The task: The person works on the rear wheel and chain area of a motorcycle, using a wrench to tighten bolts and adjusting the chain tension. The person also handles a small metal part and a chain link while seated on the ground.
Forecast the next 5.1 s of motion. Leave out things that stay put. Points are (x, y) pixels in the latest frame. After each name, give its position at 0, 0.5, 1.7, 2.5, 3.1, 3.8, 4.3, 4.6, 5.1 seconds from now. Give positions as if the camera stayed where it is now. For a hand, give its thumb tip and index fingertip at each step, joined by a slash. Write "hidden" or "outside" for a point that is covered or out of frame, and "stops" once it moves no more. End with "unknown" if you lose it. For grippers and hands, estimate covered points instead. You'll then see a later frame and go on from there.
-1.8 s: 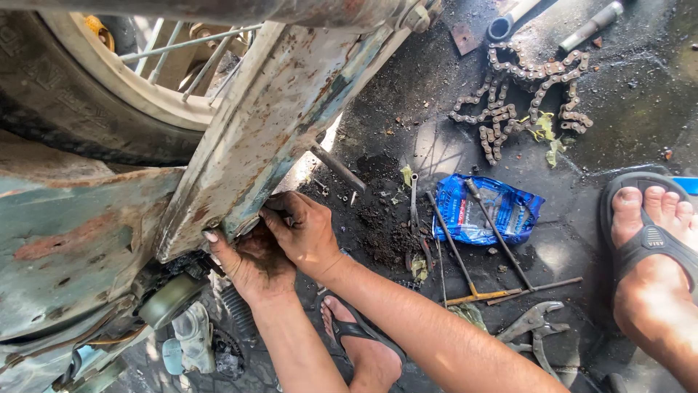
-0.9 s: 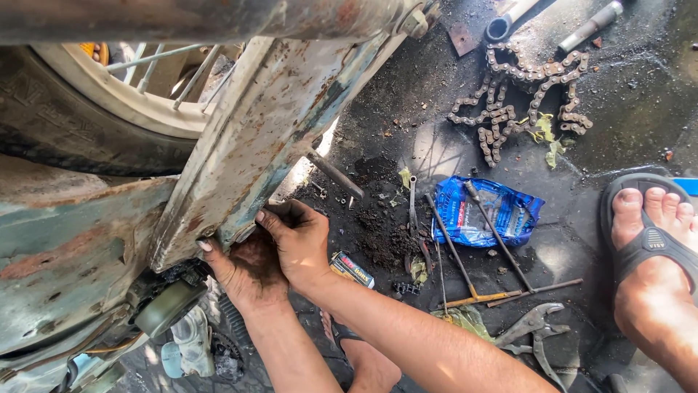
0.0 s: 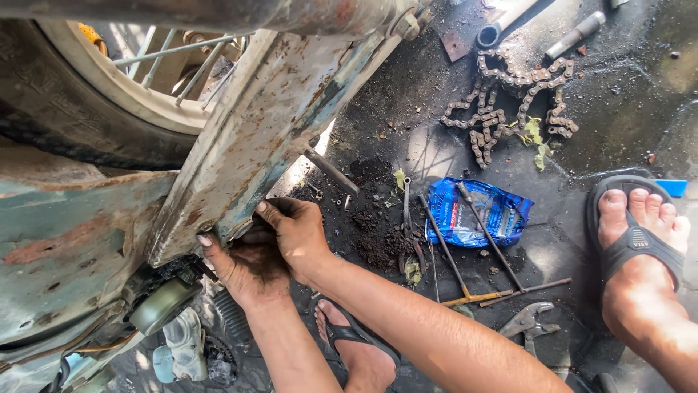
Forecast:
lower half of metal chain guard: (299, 146) (300, 150) (304, 146) (309, 160) (310, 158) (305, 162) (312, 161) (307, 157) (308, 156)
left hand: (202, 239)/(227, 205) (200, 244)/(217, 209) (204, 254)/(220, 212) (255, 247)/(250, 216) (251, 244)/(252, 216) (242, 243)/(254, 195) (243, 244)/(254, 199) (240, 246)/(251, 197) (244, 241)/(254, 202)
right hand: (261, 205)/(254, 211) (258, 218)/(262, 212) (253, 220)/(255, 216) (262, 220)/(264, 223) (262, 216)/(265, 212) (412, 172)/(412, 161) (421, 78)/(419, 73) (420, 33)/(408, 43) (409, 55)/(424, 25)

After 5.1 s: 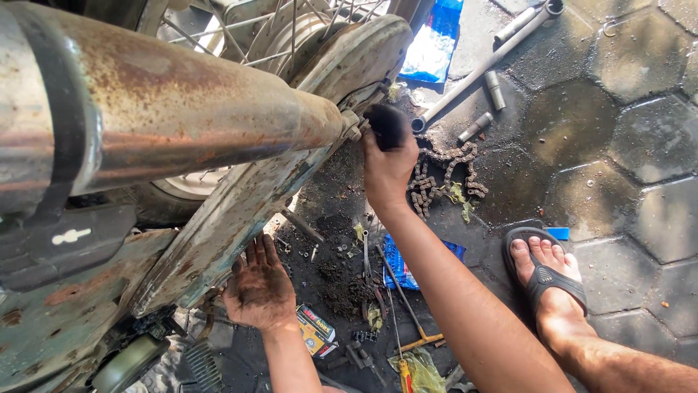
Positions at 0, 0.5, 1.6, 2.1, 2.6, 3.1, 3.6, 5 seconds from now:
lower half of metal chain guard: (286, 205) (286, 203) (290, 205) (309, 184) (304, 178) (299, 191) stops
left hand: (228, 281)/(238, 245) (228, 280)/(234, 240) (239, 275)/(240, 247) (238, 268)/(247, 242) (231, 270)/(242, 244) (240, 269)/(245, 245) (337, 248)/(332, 243) (375, 248)/(372, 242)
right hand: (367, 127)/(375, 109) (373, 118)/(374, 109) (388, 114)/(401, 80) (374, 201)/(366, 198) (396, 194)/(390, 191) (376, 217)/(371, 205) (376, 224)/(368, 218) (381, 244)/(375, 240)

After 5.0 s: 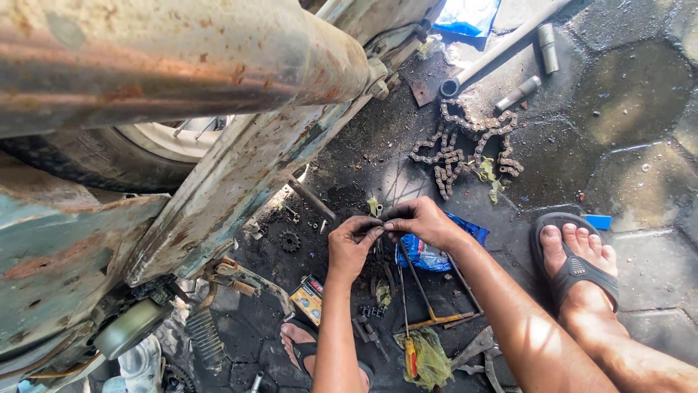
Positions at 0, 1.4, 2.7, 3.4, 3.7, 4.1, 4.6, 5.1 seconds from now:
lower half of metal chain guard: (303, 164) (303, 164) (292, 172) (290, 177) (290, 176) (290, 180) (316, 167) (312, 169)
left hand: (381, 230)/(378, 223) (380, 226)/(377, 218) (243, 238)/(240, 200) (236, 240)/(235, 205) (233, 242)/(232, 210) (234, 244)/(236, 212) (238, 236)/(245, 217) (245, 219)/(239, 206)
right hand: (387, 226)/(381, 221) (387, 219)/(383, 212) (389, 83)/(387, 81) (402, 78)/(391, 85) (401, 77)/(392, 84) (392, 89)/(391, 82) (383, 144)/(388, 133) (384, 180)/(392, 161)

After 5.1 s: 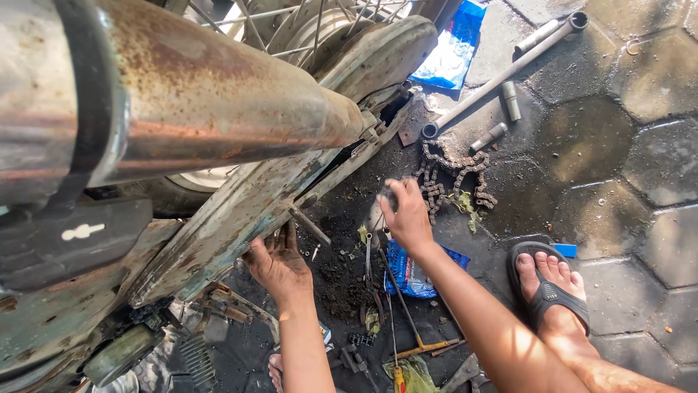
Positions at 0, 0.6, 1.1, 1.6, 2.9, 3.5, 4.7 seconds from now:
lower half of metal chain guard: (316, 192) (317, 193) (306, 197) (305, 191) (306, 189) (304, 189) (305, 179)
left hand: (252, 238)/(245, 227) (251, 240)/(262, 227) (245, 256)/(251, 241) (232, 265)/(237, 226) (222, 269)/(223, 225) (214, 279)/(222, 222) (227, 279)/(228, 226)
right hand: (380, 203)/(387, 185) (378, 137)/(374, 142) (389, 123)/(392, 107) (389, 115)/(384, 104) (454, 40)/(423, 25) (452, 35)/(419, 21) (407, 98)/(387, 95)

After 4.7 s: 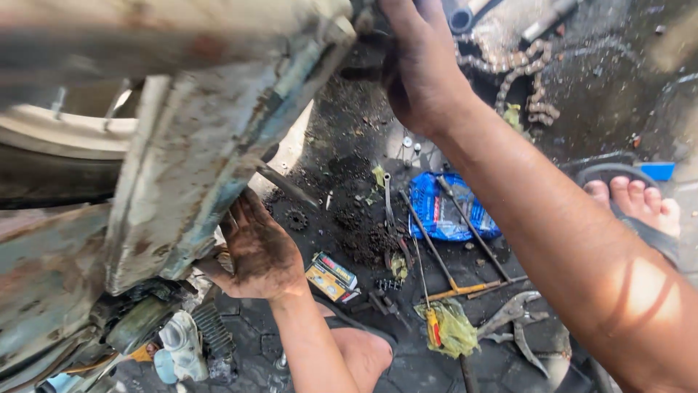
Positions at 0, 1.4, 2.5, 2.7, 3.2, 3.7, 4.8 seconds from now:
lower half of metal chain guard: (281, 131) (307, 109) (291, 121) (293, 123) (289, 127) (287, 123) (293, 133)
left hand: (201, 265)/(204, 199) (194, 257)/(230, 179) (187, 265)/(219, 190) (183, 262)/(209, 192) (178, 261)/(204, 192) (175, 265)/(202, 193) (180, 260)/(190, 216)
right hand: outside (285, 119)/(319, 66) (420, 114)/(425, 106) (430, 139)/(436, 134) (425, 171)/(413, 158) (292, 222)/(284, 204) (233, 227)/(235, 216)

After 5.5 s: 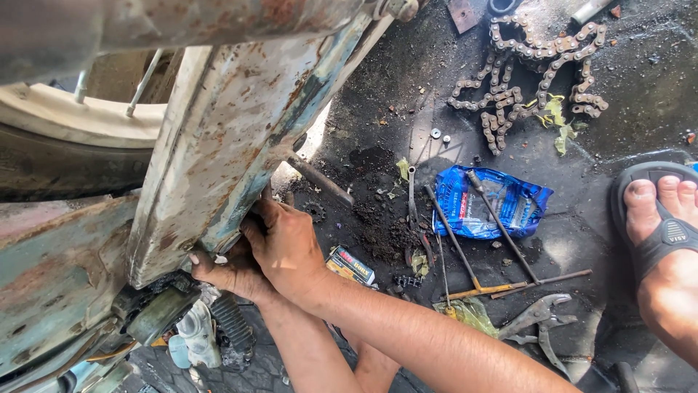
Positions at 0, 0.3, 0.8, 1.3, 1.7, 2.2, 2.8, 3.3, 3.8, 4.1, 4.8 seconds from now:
dark T-handle socket wrench: (506, 233) (506, 233) (506, 233) (506, 233) (506, 233) (491, 220) (492, 295) (332, 289) (310, 298) stops
lower half of metal chain guard: (308, 122) (306, 128) (307, 130) (302, 133) (307, 132) (306, 128) (283, 135) (294, 128) (302, 137) stops
left hand: (191, 257)/(204, 206) (190, 257)/(208, 205) (191, 257)/(202, 212) (184, 263)/(198, 216) (187, 264)/(195, 203) (190, 263)/(213, 200) (183, 252)/(206, 192) (186, 263)/(207, 196) (192, 265)/(190, 203) stops
right hand: (250, 226)/(245, 200) (245, 237)/(250, 217) (250, 220)/(244, 219) (238, 221)/(230, 224) (251, 225)/(248, 210) (483, 236)/(495, 229) (476, 281)/(484, 261) (353, 323)/(345, 295) (321, 334)/(322, 300) stops

